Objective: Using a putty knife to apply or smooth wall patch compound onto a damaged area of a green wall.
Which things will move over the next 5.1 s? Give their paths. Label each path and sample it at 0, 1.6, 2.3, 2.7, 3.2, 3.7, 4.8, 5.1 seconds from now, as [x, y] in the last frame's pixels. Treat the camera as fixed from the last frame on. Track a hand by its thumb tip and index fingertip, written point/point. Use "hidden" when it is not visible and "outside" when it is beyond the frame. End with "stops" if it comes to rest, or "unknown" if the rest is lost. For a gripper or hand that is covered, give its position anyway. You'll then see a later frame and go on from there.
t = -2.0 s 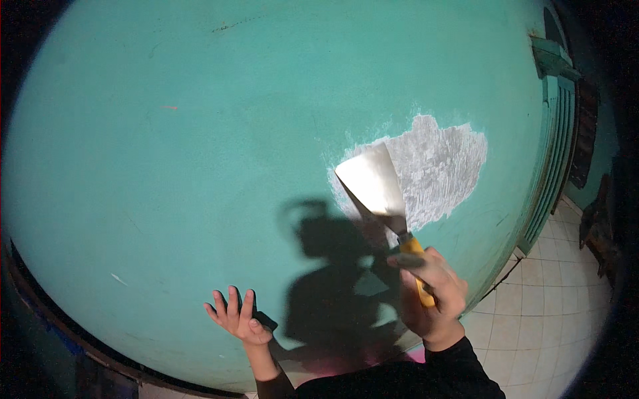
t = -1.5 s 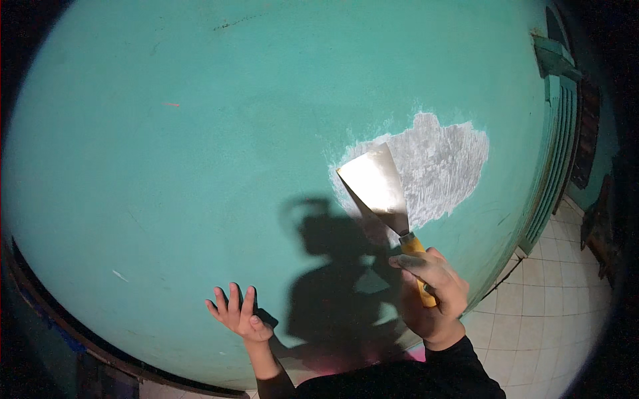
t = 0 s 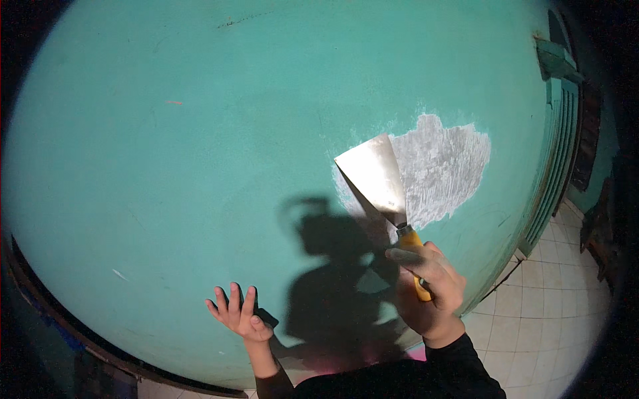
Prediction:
putty knife with yellow handle: [389, 206] [398, 214] [401, 201] [403, 197] [399, 198] [400, 217] [394, 214] [402, 222]
right hand: [409, 264]/[404, 264] [414, 269]/[412, 265] [418, 256]/[413, 250] [419, 255]/[417, 254] [414, 262]/[414, 259] [411, 270]/[413, 252] [419, 272]/[414, 246] [417, 279]/[417, 255]

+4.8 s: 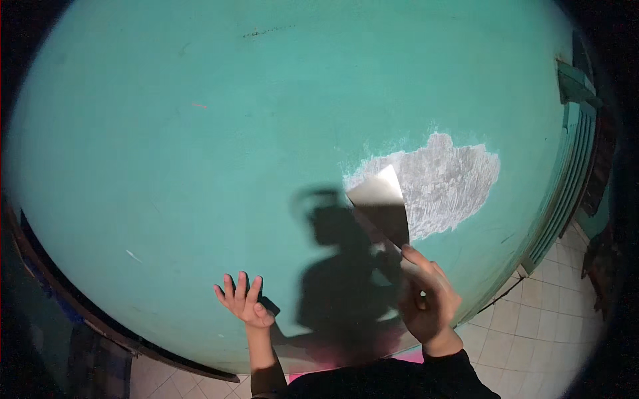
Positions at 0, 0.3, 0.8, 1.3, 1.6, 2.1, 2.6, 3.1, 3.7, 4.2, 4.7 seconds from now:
putty knife with yellow handle: [394, 228] [401, 237] [419, 259] [405, 268] [407, 277] [407, 274] [398, 268] [394, 265] [393, 264] [388, 261] [392, 257]
left hand: [257, 302]/[256, 274] [258, 306]/[259, 278] [265, 314]/[263, 288] stops
right hand: [411, 284]/[408, 260] [408, 290]/[410, 268] [424, 295]/[434, 279] [411, 308]/[426, 287] [408, 314]/[424, 294] [406, 308]/[419, 292] [401, 304]/[409, 287] [398, 306]/[406, 287] [395, 305]/[403, 283] [391, 299]/[400, 280] [395, 298]/[412, 274]

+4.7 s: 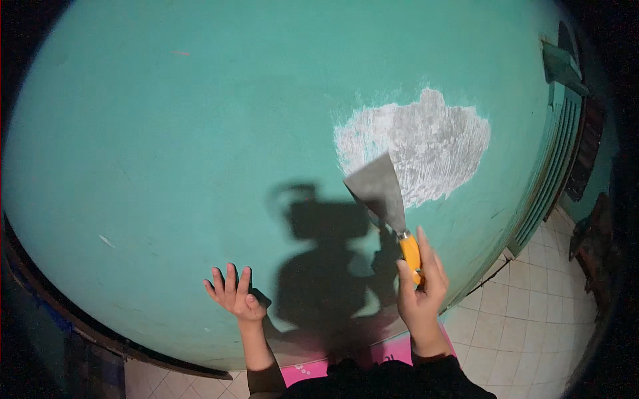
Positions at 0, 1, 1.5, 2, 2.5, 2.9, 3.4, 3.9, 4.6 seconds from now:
putty knife with yellow handle: [394, 216] [404, 232] [400, 233] [396, 235] [395, 235] [387, 234] [389, 234] [391, 232] [441, 234]
right hand: [402, 264]/[420, 234] [406, 269]/[418, 246] [403, 270]/[419, 246] [399, 274]/[413, 249] [396, 273]/[411, 248] [394, 274]/[407, 249] [391, 273]/[406, 248] [391, 274]/[409, 247] [461, 266]/[446, 239]

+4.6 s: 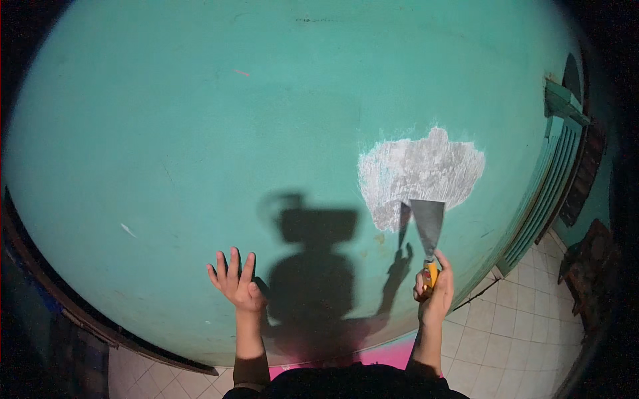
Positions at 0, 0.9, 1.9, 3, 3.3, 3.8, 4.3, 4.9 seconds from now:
putty knife with yellow handle: [429, 245] [398, 229] [392, 236] [384, 236] [387, 234] [390, 228] [393, 227] [393, 222]
right hand: [444, 270]/[434, 250] [404, 253]/[410, 231] [396, 255]/[390, 274] [384, 262]/[383, 266] [388, 259]/[384, 271] [391, 252]/[388, 267] [393, 250]/[391, 264] [395, 248]/[394, 262]

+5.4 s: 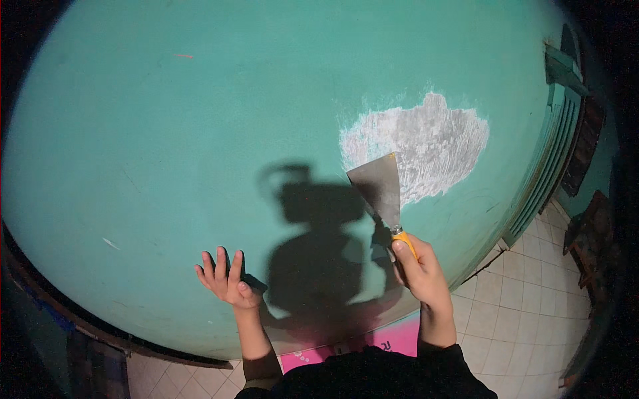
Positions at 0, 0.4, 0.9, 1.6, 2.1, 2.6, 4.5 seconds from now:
putty knife with yellow handle: [390, 213] [387, 214] [399, 217] [399, 229] [402, 212] [393, 222] [392, 216]
right hand: [394, 241]/[393, 259] [393, 242]/[391, 263] [411, 249]/[400, 245] [399, 261]/[412, 242] [407, 244]/[406, 236] [402, 263]/[392, 248] [403, 274]/[390, 238]

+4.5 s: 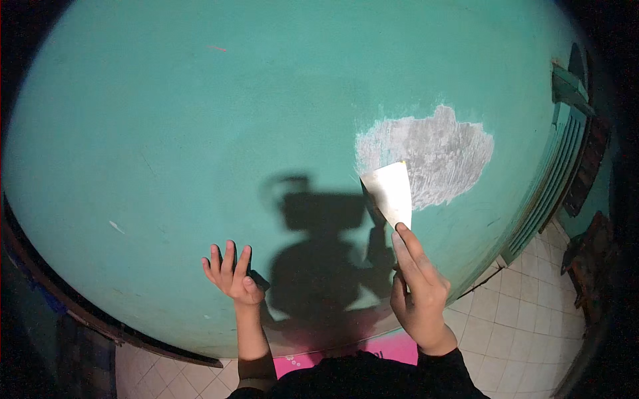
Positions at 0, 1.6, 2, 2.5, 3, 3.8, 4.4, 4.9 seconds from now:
putty knife with yellow handle: [399, 217] [397, 211] [397, 210] [391, 205] [397, 208] [394, 207] [398, 212] [394, 214]
right hand: [407, 273]/[397, 237] [406, 265]/[396, 231] stops

